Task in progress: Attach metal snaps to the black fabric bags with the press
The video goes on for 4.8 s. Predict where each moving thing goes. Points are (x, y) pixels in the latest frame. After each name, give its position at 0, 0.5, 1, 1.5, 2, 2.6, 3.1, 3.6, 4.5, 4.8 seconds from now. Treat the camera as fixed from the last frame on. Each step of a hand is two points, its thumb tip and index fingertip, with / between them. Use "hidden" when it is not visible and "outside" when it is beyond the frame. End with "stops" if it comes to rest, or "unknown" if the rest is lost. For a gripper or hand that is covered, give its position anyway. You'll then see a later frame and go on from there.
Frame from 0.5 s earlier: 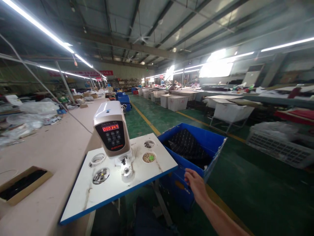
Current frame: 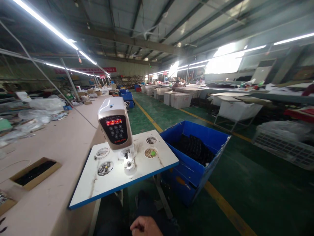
right hand: (134, 234)/(130, 234) outside outside (105, 178)/(108, 168) outside/(61, 232) outside outside outside outside outside

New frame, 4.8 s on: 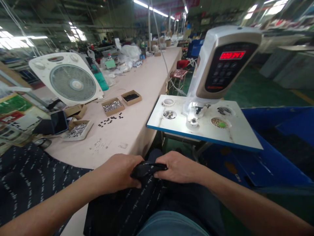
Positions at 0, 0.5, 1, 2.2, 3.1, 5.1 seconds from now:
black patterned fabric bag: (132, 203) (150, 193) (155, 191) (150, 193) (148, 190) hidden
left hand: (136, 182)/(138, 173) (145, 170)/(147, 174) (147, 169)/(150, 171) (148, 179)/(150, 178) (152, 178)/(153, 176) unknown
right hand: (157, 174)/(160, 175) (158, 173)/(165, 175) (158, 172)/(161, 171) (157, 175)/(161, 175) (158, 171)/(159, 170) (103, 125)/(104, 127)

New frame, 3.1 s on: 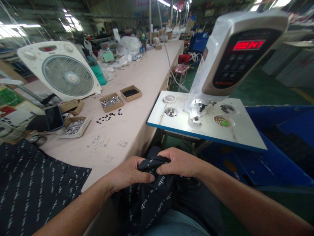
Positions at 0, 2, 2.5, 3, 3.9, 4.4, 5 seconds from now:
black patterned fabric bag: (150, 193) hidden hidden hidden (174, 207) (174, 208) (170, 205)
small black snap piece: hidden (101, 121) (101, 122) (122, 135) (177, 189) (174, 189) (172, 189)
right hand: (160, 173)/(161, 172) (102, 122)/(103, 123) (102, 122)/(103, 124) (120, 137)/(123, 134) (178, 193)/(178, 187) (178, 194)/(174, 187) (176, 192)/(170, 188)

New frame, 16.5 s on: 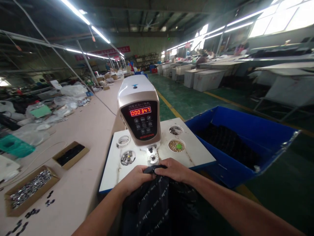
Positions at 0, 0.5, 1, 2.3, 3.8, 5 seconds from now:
black patterned fabric bag: (157, 200) (153, 182) (156, 179) (156, 184) (156, 183) (166, 179)
left hand: (156, 177)/(156, 178) (153, 159)/(153, 160) (152, 156)/(153, 154) (153, 158)/(152, 157) (149, 156)/(148, 157) (137, 163)/(132, 155)
right hand: (155, 171)/(158, 175) (154, 153)/(155, 155) (152, 151)/(154, 154) (154, 154)/(152, 152) (154, 151)/(153, 152) (167, 150)/(164, 149)

